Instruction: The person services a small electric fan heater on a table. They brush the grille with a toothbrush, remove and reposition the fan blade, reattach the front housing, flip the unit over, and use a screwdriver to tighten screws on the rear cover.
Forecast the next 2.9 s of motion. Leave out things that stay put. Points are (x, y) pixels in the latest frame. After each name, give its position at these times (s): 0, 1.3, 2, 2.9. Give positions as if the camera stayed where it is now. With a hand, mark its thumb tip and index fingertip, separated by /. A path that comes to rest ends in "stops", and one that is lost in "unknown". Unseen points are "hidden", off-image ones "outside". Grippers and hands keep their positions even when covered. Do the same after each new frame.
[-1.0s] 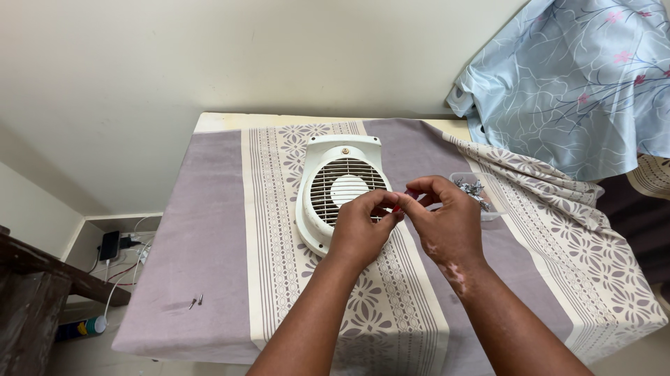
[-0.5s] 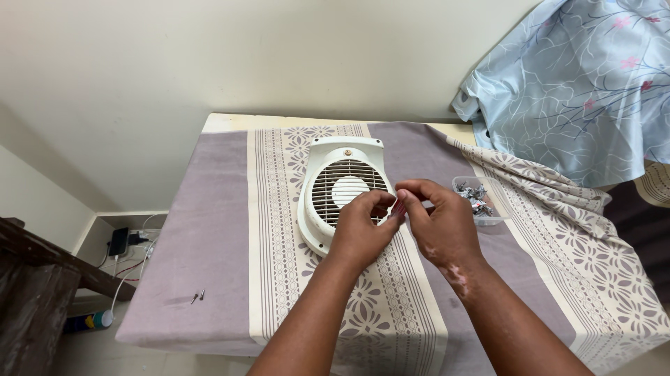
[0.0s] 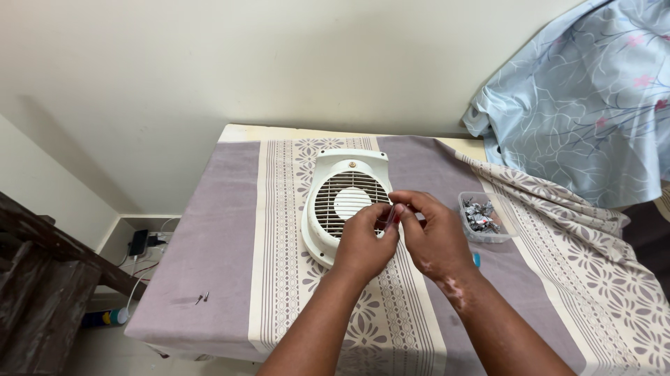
left hand: (398, 222)/(393, 210) (398, 208)/(388, 200) (399, 214)/(391, 205) (388, 223)/(386, 213)
right hand: (398, 206)/(392, 194) (385, 192)/(394, 189) (386, 192)/(392, 188) (387, 206)/(385, 193)

